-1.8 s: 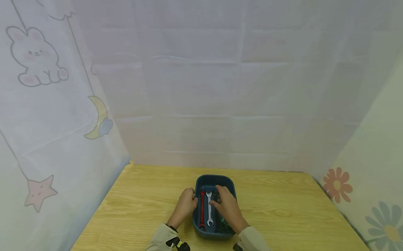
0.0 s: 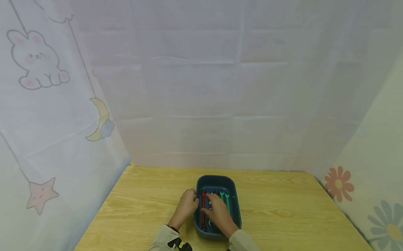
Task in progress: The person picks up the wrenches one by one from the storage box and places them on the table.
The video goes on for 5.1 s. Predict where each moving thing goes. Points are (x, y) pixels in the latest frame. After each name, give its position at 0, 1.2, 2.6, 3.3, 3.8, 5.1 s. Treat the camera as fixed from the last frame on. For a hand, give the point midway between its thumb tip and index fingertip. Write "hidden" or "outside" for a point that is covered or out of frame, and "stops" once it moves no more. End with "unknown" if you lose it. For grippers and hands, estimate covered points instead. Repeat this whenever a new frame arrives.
right hand: (207, 204) (203, 210) (202, 213) (202, 217) (202, 219) (206, 217)

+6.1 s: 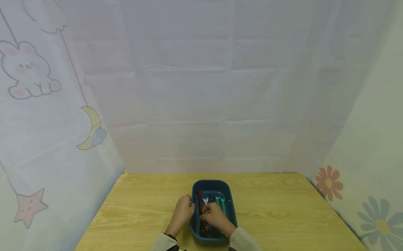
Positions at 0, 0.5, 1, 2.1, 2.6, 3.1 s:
red wrench: (201, 210) (204, 208) (206, 206) (212, 203) (214, 202) (218, 200)
right hand: (204, 218) (207, 216) (209, 215) (217, 210) (219, 209) (222, 207)

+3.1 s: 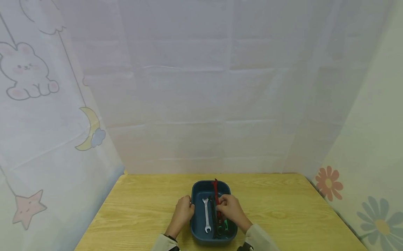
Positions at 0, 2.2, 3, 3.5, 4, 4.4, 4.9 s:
red wrench: (217, 201) (230, 199) (234, 199) (237, 200) (241, 202) (242, 204) (243, 206)
right hand: (222, 208) (234, 204) (238, 204) (241, 205) (245, 206) (247, 209) (249, 211)

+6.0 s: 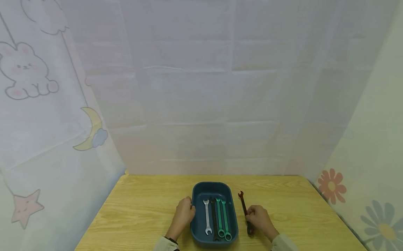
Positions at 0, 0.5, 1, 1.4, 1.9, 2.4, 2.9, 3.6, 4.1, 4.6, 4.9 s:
right hand: (251, 218) (251, 219) (252, 219) (252, 219) (253, 220) (253, 221) (253, 221) (252, 218) (252, 214) (250, 208) (249, 205)

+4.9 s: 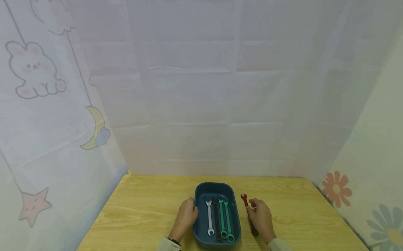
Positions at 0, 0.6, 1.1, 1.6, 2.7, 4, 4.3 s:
right hand: (252, 206) (251, 204) (250, 203) (249, 202) (244, 201) (233, 203) (231, 203)

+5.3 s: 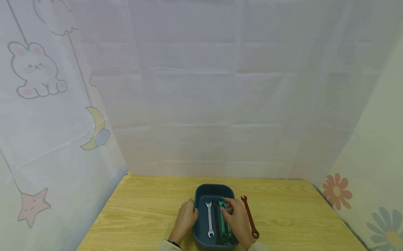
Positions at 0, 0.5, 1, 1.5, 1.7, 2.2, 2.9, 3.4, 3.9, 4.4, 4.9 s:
right hand: (226, 207) (222, 208) (219, 209) (216, 211) (215, 211) (217, 209) (214, 205) (211, 206) (208, 209) (207, 213) (208, 217)

